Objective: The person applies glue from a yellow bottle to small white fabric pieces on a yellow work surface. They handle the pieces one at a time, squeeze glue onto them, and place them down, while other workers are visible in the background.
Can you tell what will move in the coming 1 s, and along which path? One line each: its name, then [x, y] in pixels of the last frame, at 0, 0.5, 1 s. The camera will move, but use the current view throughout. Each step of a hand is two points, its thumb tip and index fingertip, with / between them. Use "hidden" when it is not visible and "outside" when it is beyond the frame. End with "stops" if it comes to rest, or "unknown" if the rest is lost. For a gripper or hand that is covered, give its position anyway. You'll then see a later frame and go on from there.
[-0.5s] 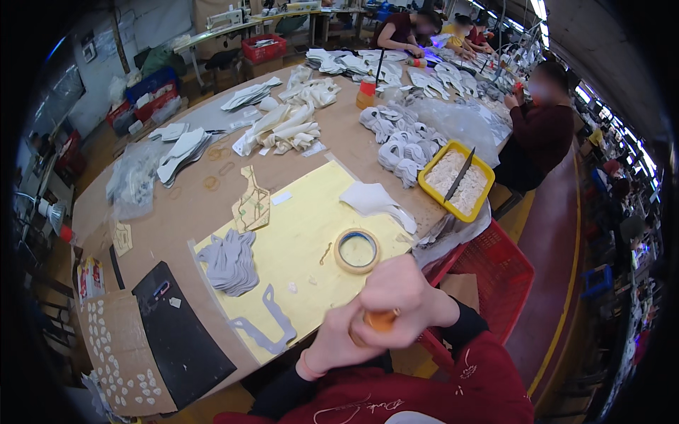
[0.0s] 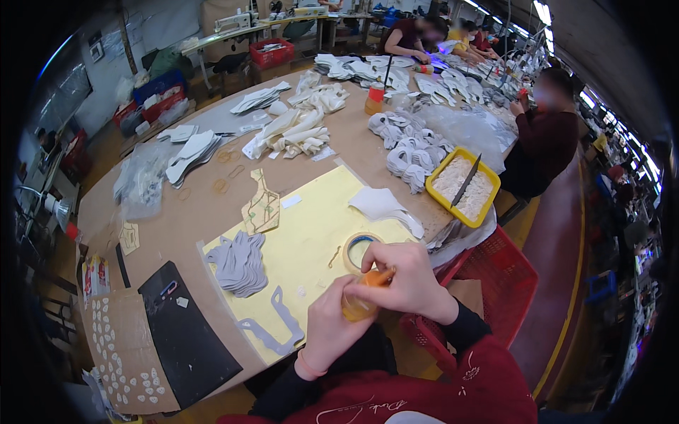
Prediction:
yellow glue bottle with orange nozzle cap: [362, 296] [378, 358] [362, 335]
left hand: [384, 315]/[367, 288] [377, 385]/[394, 351] [375, 362]/[376, 325]
right hand: [350, 295]/[372, 280] [385, 372]/[377, 345] [382, 334]/[364, 308]

